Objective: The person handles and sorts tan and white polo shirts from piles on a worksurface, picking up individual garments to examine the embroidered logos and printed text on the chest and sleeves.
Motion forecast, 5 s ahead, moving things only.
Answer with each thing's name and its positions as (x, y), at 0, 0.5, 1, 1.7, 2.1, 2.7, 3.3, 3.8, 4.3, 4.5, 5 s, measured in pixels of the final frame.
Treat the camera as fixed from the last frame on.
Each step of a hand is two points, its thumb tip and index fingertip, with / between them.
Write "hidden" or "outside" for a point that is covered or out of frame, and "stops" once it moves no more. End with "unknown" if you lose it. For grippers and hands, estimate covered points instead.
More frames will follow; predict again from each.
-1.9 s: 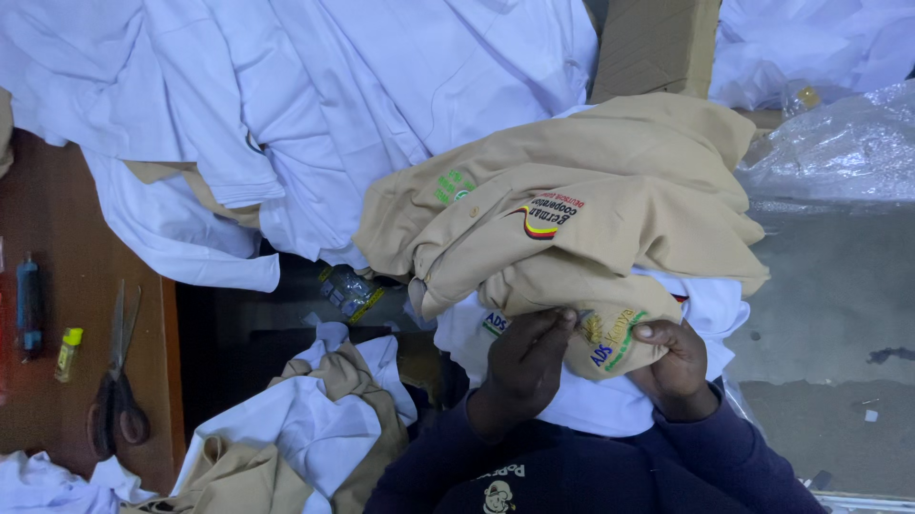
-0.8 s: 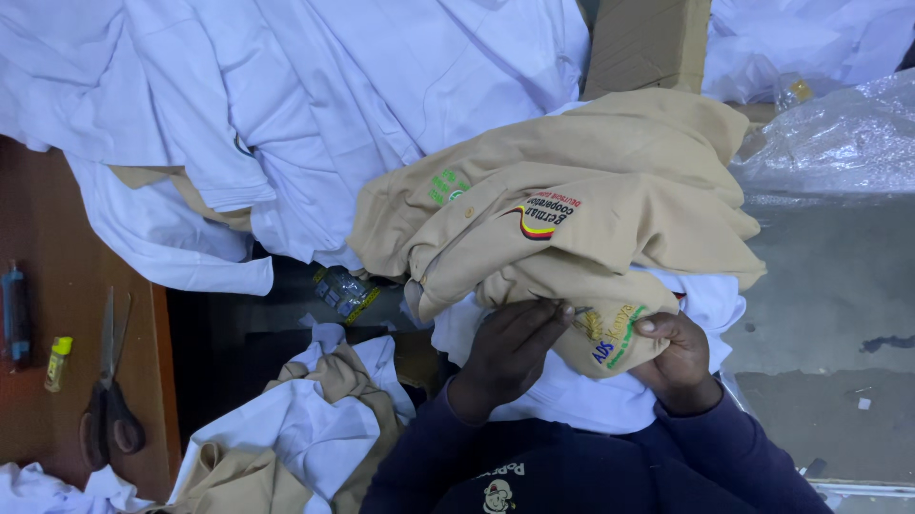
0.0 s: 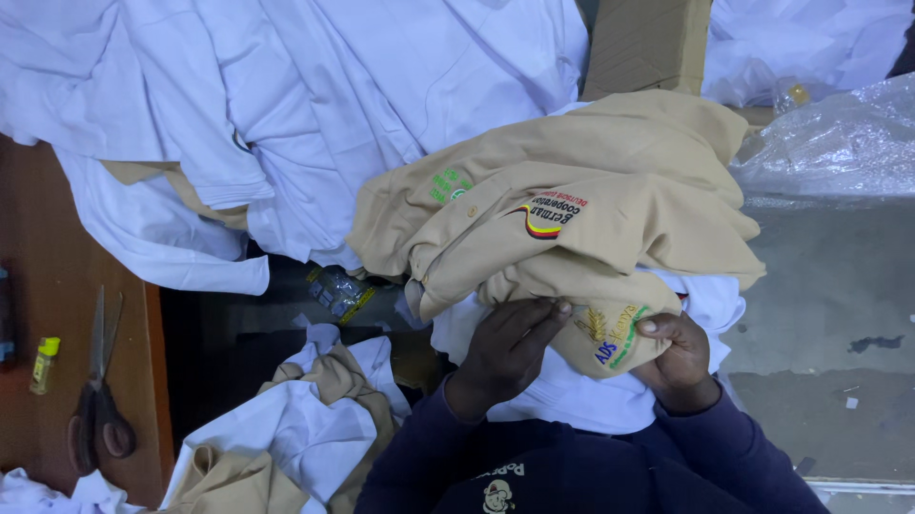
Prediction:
small thread snips: (565, 311) (565, 312) (569, 312) (570, 312) (570, 310) (569, 310) (566, 312) (532, 292) (548, 305) (554, 310) (570, 322)
left hand: (549, 325)/(569, 313) (550, 326)/(564, 313) (555, 328)/(577, 315) (555, 323)/(575, 311) (553, 322)/(571, 308) (555, 323)/(572, 309) (548, 324)/(569, 313) (533, 315)/(535, 281) (502, 281)/(504, 257) (546, 325)/(556, 283) (583, 307)/(581, 305)
right hand: (640, 325)/(607, 273) (642, 322)/(610, 267) (642, 323)/(608, 267) (640, 327)/(609, 271) (638, 323)/(608, 267) (642, 324)/(608, 267) (639, 325)/(609, 272) (637, 320)/(613, 273) (645, 285)/(619, 281) (647, 284)/(621, 277) (641, 290)/(618, 282)

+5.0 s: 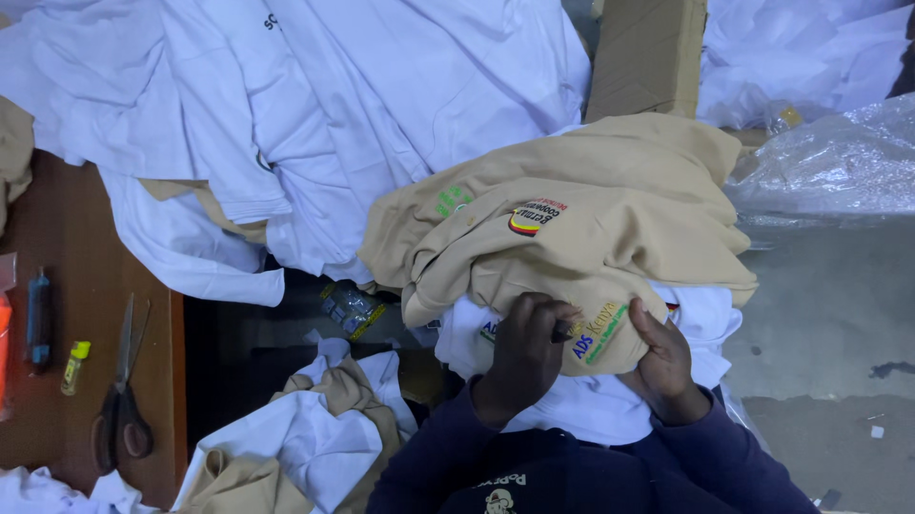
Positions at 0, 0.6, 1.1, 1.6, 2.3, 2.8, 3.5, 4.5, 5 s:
small thread snips: (562, 330) (548, 324) (559, 319) (556, 320) (561, 330) (565, 327) (561, 321) (577, 321) (585, 321)
left hand: (574, 315)/(573, 313) (547, 343)/(540, 300) (555, 328)/(562, 305) (548, 329)/(555, 308) (562, 343)/(568, 316) (561, 338)/(568, 314) (558, 338)/(566, 320) (537, 297)/(548, 269) (588, 334)/(580, 297)
right hand: (632, 299)/(610, 292) (634, 298)/(599, 277) (637, 304)/(611, 289) (633, 301)/(605, 282) (631, 296)/(610, 277) (629, 292)/(609, 276) (627, 294)/(607, 277) (641, 297)/(615, 268) (628, 303)/(613, 278)

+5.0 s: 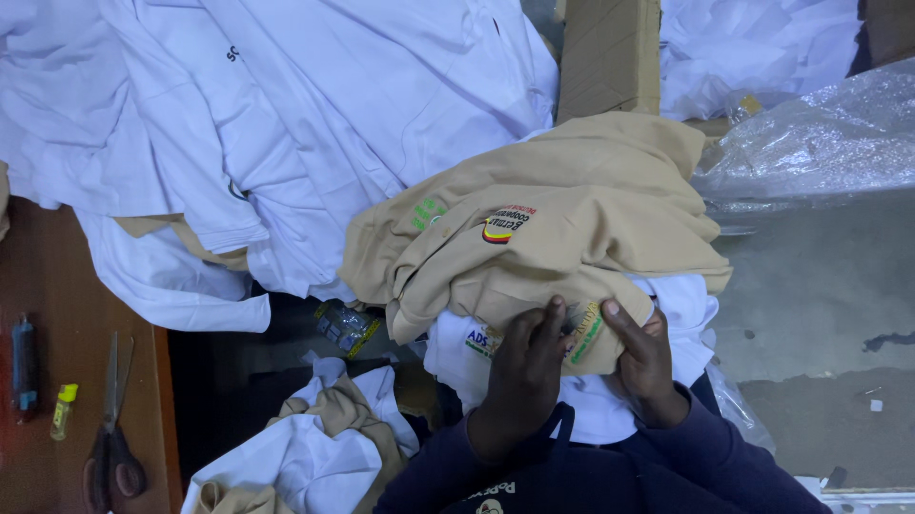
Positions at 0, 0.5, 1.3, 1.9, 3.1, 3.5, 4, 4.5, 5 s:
small thread snips: (565, 326) (570, 327) (587, 325) (587, 322) (602, 354) (600, 352) hidden hidden hidden
left hand: (569, 338)/(557, 302) (560, 338)/(567, 305) (585, 346)/(583, 308) (569, 346)/(586, 310) (600, 344)/(615, 339) (589, 341)/(608, 328) (605, 338)/(604, 347) (591, 344)/(588, 317) (607, 346)/(600, 348)
right hand: (605, 304)/(590, 281) (607, 307)/(589, 287) (628, 296)/(603, 283) (628, 299)/(604, 278) (654, 300)/(607, 285) (642, 307)/(603, 287) (618, 299)/(597, 296) (624, 297)/(611, 270) (617, 304)/(606, 278)

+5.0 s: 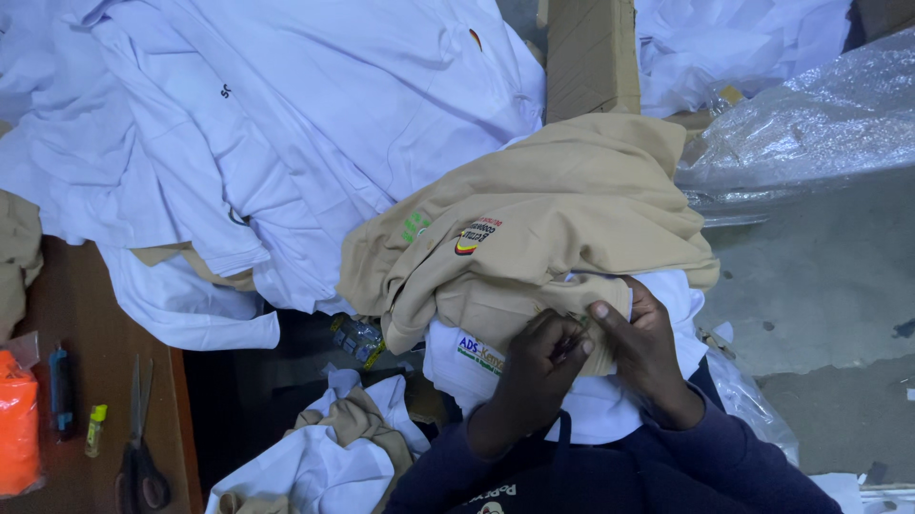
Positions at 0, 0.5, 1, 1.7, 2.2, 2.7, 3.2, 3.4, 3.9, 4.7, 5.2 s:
tan polo shirt with embroidered logos: (533, 234) (535, 235) (537, 234) (534, 234) (535, 237) (535, 237) (531, 239) (532, 239) (528, 238) (522, 233) (514, 233)
small thread snips: hidden hidden hidden hidden hidden (597, 362) (589, 355) (580, 355) (557, 369) (516, 392) (463, 339)
left hand: (585, 345)/(579, 347) (576, 348)/(570, 325) (582, 340)/(569, 341) (574, 341)/(576, 334) (572, 350)/(596, 331) (577, 339)/(577, 309) (574, 332)/(570, 329) (563, 339)/(565, 345) (487, 327)/(500, 296) (523, 365)/(545, 333) (488, 316)/(455, 271)
right hand: (594, 303)/(585, 278) (599, 298)/(613, 287) (598, 300)/(624, 288) (596, 300)/(620, 292) (594, 301)/(618, 295) (594, 299)/(617, 296) (582, 309)/(608, 305) (580, 313)/(606, 308) (605, 316)/(601, 275) (579, 271)/(565, 279) (554, 285)/(566, 279)

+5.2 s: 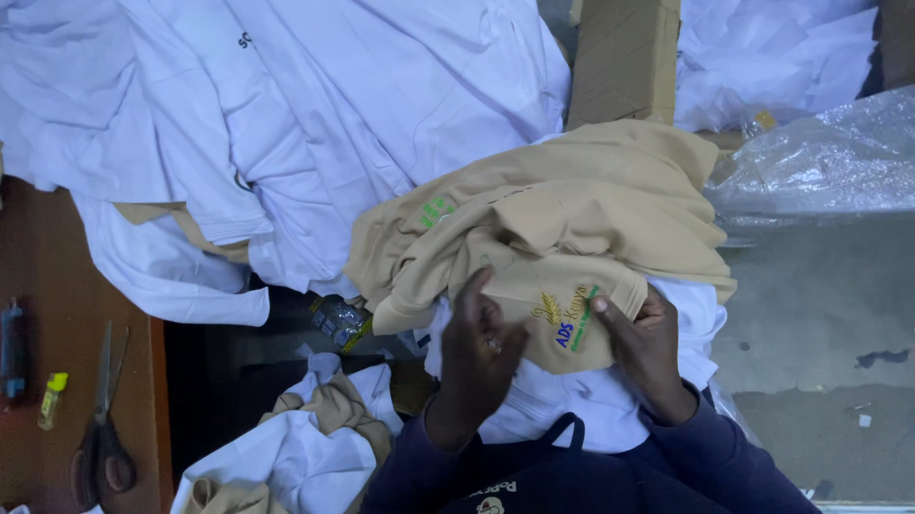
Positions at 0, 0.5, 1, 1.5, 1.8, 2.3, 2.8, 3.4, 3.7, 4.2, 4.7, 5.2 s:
small thread snips: (492, 343) (554, 302) (552, 300) (552, 300) (553, 297) (548, 295) (547, 322) (556, 326) (556, 323) (548, 322) (546, 323) (554, 330)
left hand: (521, 321)/(487, 271) (554, 316)/(583, 288) (555, 317)/(573, 288) (558, 313)/(579, 290) (563, 314)/(580, 289) (560, 307)/(572, 284) (564, 339)/(571, 309) (571, 341)/(577, 310) (572, 340)/(578, 308) (565, 335)/(575, 313) (562, 337)/(569, 306) (564, 346)/(570, 320)
right hand: (588, 293)/(598, 288) (603, 280)/(598, 283) (605, 281)/(600, 283) (598, 283)/(599, 291) (600, 283)/(604, 288) (605, 285)/(604, 287) (596, 294)/(597, 303) (596, 292)/(598, 307) (594, 291)/(594, 308) (592, 292)/(592, 304) (596, 291)/(597, 304) (603, 307)/(600, 287)

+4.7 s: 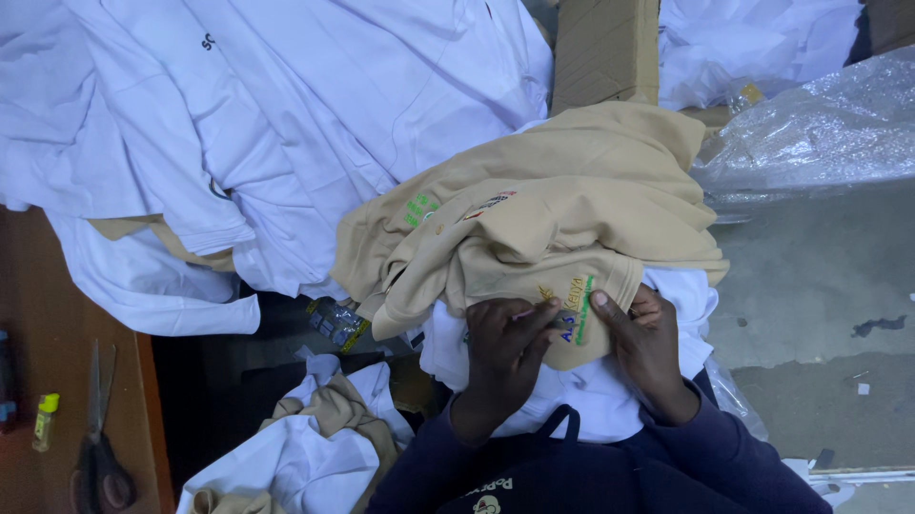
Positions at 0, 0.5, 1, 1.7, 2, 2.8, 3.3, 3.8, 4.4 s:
left hand: (553, 331)/(559, 299) (557, 338)/(561, 313) (555, 336)/(556, 315) (540, 337)/(537, 311) (549, 335)/(543, 309) stops
right hand: (587, 282)/(589, 295) (595, 297)/(592, 276) (592, 297)/(585, 276) (599, 292)/(587, 269) (599, 292)/(582, 264) (599, 294)/(580, 266) (593, 286)/(582, 274) (592, 283)/(586, 272) (584, 300)/(582, 278)

